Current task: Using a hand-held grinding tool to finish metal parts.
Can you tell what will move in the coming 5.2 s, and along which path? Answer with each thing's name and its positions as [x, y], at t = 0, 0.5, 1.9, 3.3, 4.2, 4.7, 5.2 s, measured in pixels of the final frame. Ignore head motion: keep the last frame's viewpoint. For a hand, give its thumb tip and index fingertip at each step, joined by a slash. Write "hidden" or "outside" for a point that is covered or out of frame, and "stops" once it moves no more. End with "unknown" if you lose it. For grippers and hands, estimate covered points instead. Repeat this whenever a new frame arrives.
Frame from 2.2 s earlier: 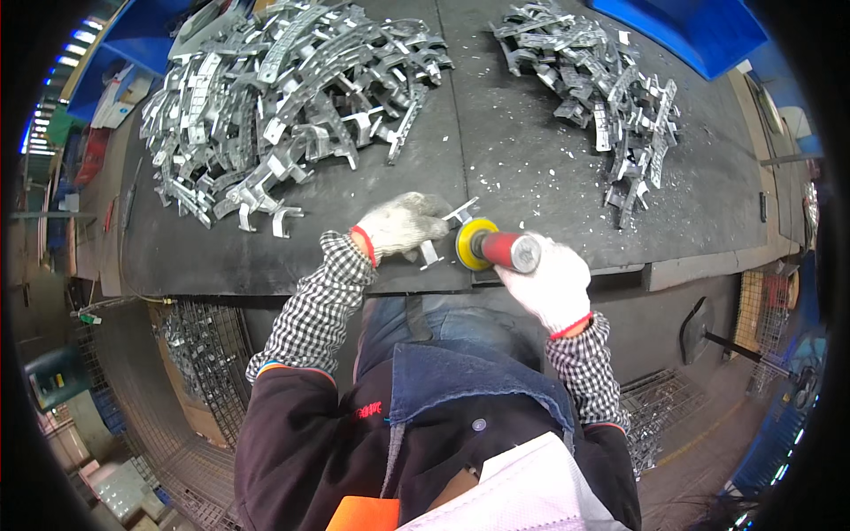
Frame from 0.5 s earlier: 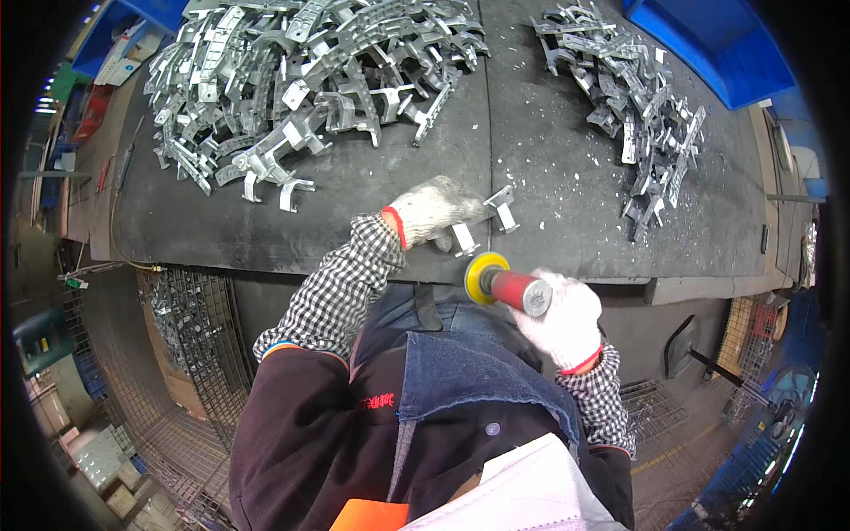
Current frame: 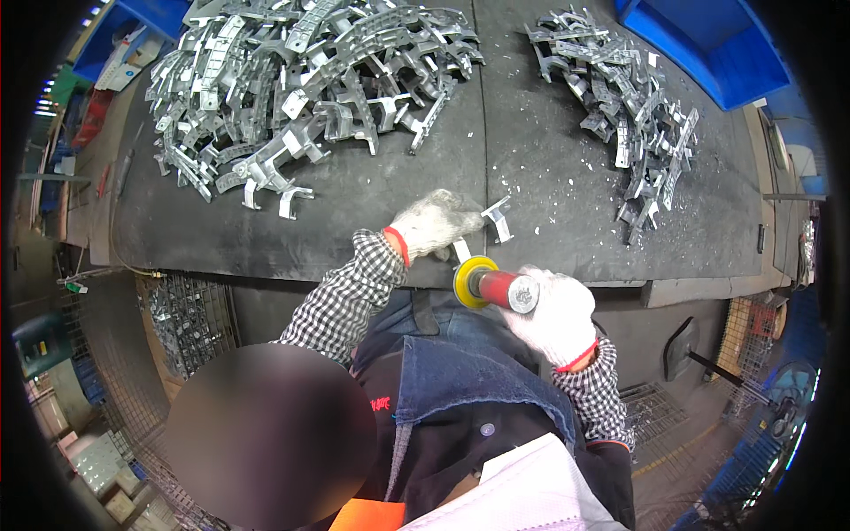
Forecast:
red air grinder with yellow disc: [498, 287] [525, 275] [507, 269] [545, 272] [583, 264] [582, 286] [567, 286]
curved metal bracket: [475, 223] outside hidden hidden hidden hidden hidden
curved metal bracket: hidden hidden [496, 210] [381, 35] hidden hidden hidden
curved metal bracket: hidden hidden hidden hidden [571, 63] [566, 129] [453, 180]
left hand: [479, 218]/[476, 225] outside [497, 208]/[494, 211] [395, 92]/[394, 62] [575, 62]/[564, 54] [578, 146]/[580, 106] [450, 211]/[448, 182]
right hand: [503, 302]/[518, 275] [519, 296]/[536, 278] [520, 286]/[531, 260] [533, 296]/[548, 277] [570, 282]/[587, 266] [564, 304]/[584, 286] [550, 306]/[568, 287]

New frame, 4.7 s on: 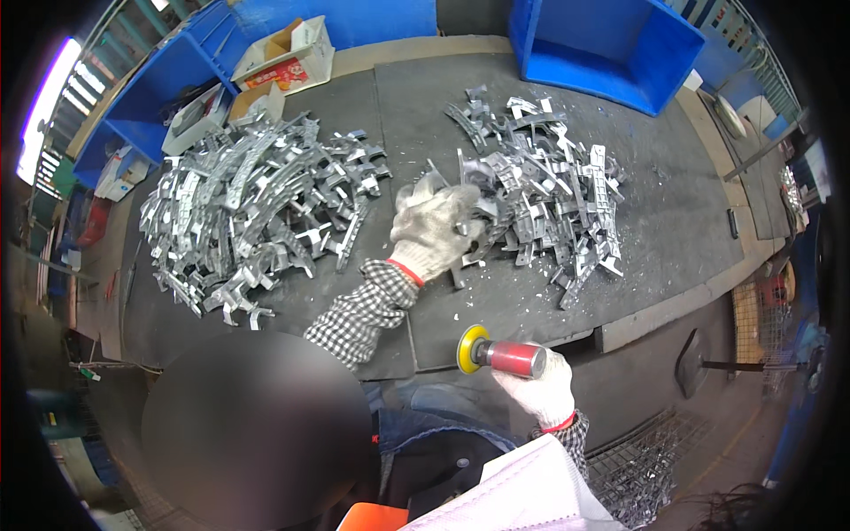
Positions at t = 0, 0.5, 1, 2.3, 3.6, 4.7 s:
red air grinder with yellow disc: [505, 356] [495, 359] [463, 361] [417, 363] [439, 366] [476, 361]
curved metal bracket: [461, 219] [383, 285] [392, 318] [405, 319] [407, 315] [414, 308]
left hand: [476, 231]/[469, 193] [384, 312]/[381, 287] [398, 325]/[402, 317] [402, 324]/[402, 323] [405, 321]/[408, 316] [412, 317]/[408, 313]
right hand: [489, 375]/[505, 355] [481, 379]/[496, 359] [460, 381]/[471, 361] [427, 378]/[436, 359] [442, 379]/[452, 366] [466, 379]/[479, 360]

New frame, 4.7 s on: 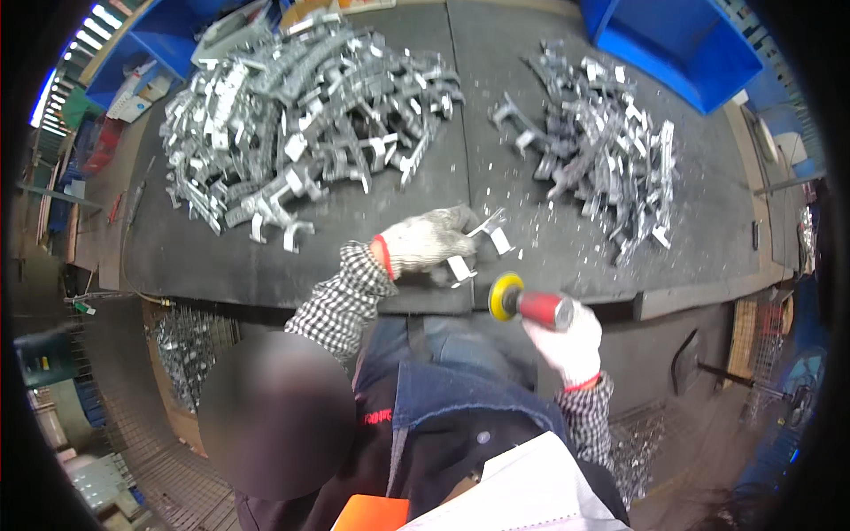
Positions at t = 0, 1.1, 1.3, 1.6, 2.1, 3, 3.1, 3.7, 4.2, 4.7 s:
red air grinder with yellow disc: [534, 305] [486, 311] [469, 309] [464, 310] [473, 301] [540, 306] [545, 305] [505, 299] [507, 313] [480, 313]
curved metal bracket: [475, 242] [462, 261] [460, 259] [459, 262] [459, 256] hidden hidden hidden hidden hidden
curved metal bracket: [519, 125] [519, 125] [519, 125] [519, 125] [519, 125] [505, 145] [498, 151] [457, 262] [460, 259] [467, 261]
left hand: [475, 250]/[466, 247] [455, 267]/[454, 261] [458, 265]/[464, 252] [449, 273]/[461, 256] [462, 262]/[455, 262] [484, 135]/[488, 132] [481, 163]/[486, 158] [452, 268]/[450, 260] [456, 267]/[455, 258] [469, 261]/[461, 269]
right hand: [522, 323]/[536, 304] [490, 326]/[505, 306] [482, 328]/[494, 302] [483, 324]/[491, 307] [480, 322]/[496, 300] [531, 317]/[544, 307] [535, 317]/[548, 306] [505, 310]/[524, 291] [509, 324]/[523, 313] [490, 325]/[500, 304]

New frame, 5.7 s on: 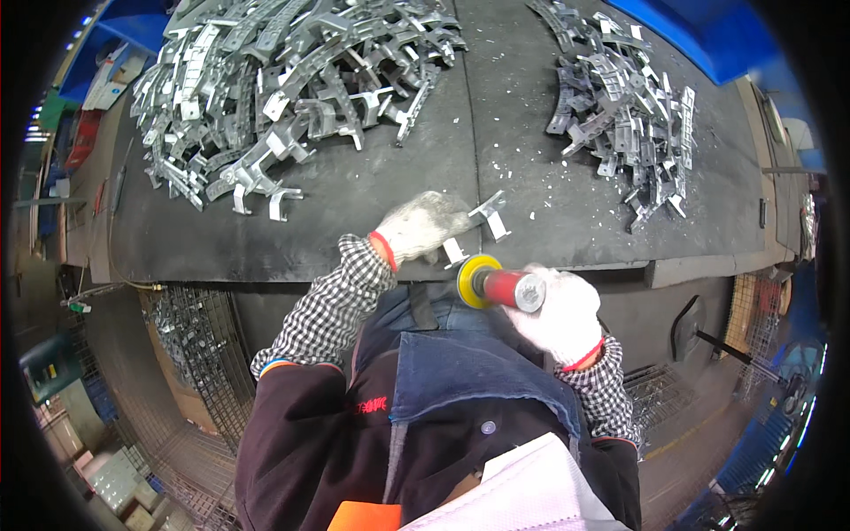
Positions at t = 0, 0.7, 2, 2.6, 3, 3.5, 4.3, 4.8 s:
red air grinder with yellow disc: [502, 287] [563, 261] [570, 284] [572, 275] [563, 277] [556, 267] hidden hidden
curved metal bracket: [470, 222] outside hidden hidden hidden hidden hidden hidden
curved metal bracket: hidden hidden [556, 152] [534, 136] [540, 141] [546, 128] [491, 190] [496, 214]
curved metal bracket: hidden hidden [506, 81] [408, 90] [405, 135] stops
left hand: [464, 229]/[472, 220] outside [548, 150]/[554, 149] [406, 95]/[388, 76] [533, 126]/[511, 121] [530, 134]/[511, 121] [493, 207]/[499, 178] [491, 217]/[495, 206]
right hand: [509, 300]/[525, 278] [551, 280]/[564, 262] [558, 301]/[572, 283] [557, 295]/[573, 275] [539, 291]/[560, 272] [539, 284]/[554, 270] [556, 280]/[576, 262] [552, 268]/[571, 255]

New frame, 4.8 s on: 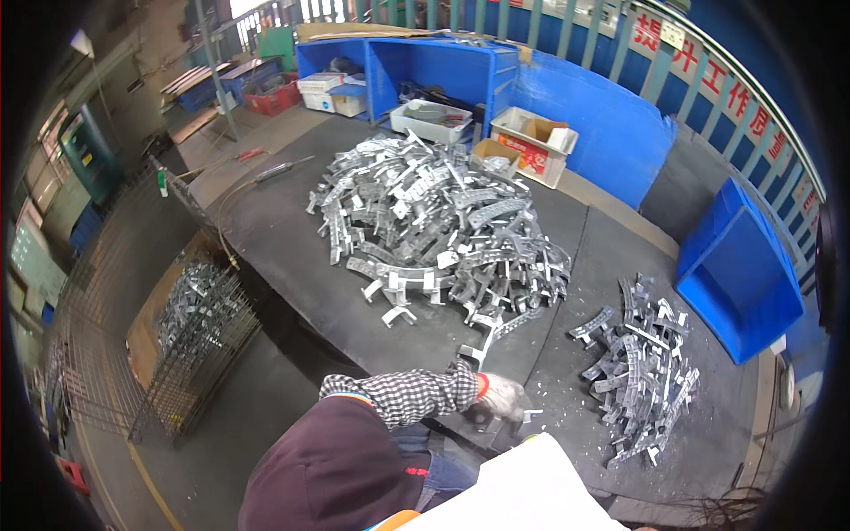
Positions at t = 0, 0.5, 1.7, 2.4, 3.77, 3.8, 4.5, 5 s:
red air grinder with yellow disc: hidden [528, 470] [517, 468] [503, 447] [539, 467] [537, 466] [543, 479] [546, 486]
curved metal bracket: [591, 325] [591, 325] [591, 325] [591, 325] [591, 325] [591, 325] [577, 367] [542, 428]
left hand: [512, 419]/[517, 415] [507, 417]/[515, 414] [512, 417]/[517, 415] [520, 413]/[523, 413] [571, 298]/[591, 288] [577, 304]/[595, 296] [573, 377]/[575, 367] [529, 431]/[541, 425]
right hand: [535, 471]/[553, 470] [524, 473]/[527, 474] [509, 481]/[533, 469] [501, 464]/[523, 451] [525, 475]/[539, 473] [524, 474]/[539, 471] [526, 486]/[546, 478] [532, 492]/[549, 485]

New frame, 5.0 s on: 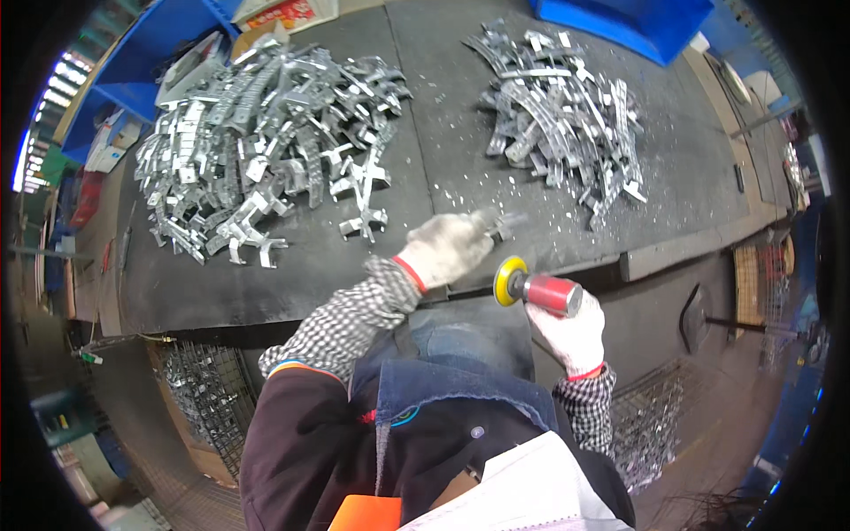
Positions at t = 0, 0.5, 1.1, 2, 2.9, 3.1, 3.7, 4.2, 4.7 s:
red air grinder with yellow disc: [541, 289] [504, 279] [506, 293] [492, 297] [505, 299] [530, 283] [534, 287] [507, 267] [512, 289]
curved metal bracket: [491, 231] [457, 252] [459, 250] [472, 244] [455, 230] [329, 65] hidden hidden hidden
curved metal bracket: hidden hidden hidden hidden hidden hidden [529, 130] [467, 246] [469, 247]
left hand: [480, 244]/[489, 229] [461, 254]/[456, 260] [466, 249]/[460, 254] [472, 241]/[464, 254] [444, 238]/[440, 223] [351, 90]/[343, 58] [523, 151]/[540, 124] [461, 249]/[463, 250] [459, 248]/[460, 253]
right hand: [530, 305]/[544, 286] [508, 295]/[524, 276] [509, 307]/[524, 284] [501, 307]/[508, 287] [504, 318]/[512, 301] [523, 302]/[535, 282] [525, 308]/[537, 287] [508, 285]/[526, 265] [515, 305]/[532, 279]

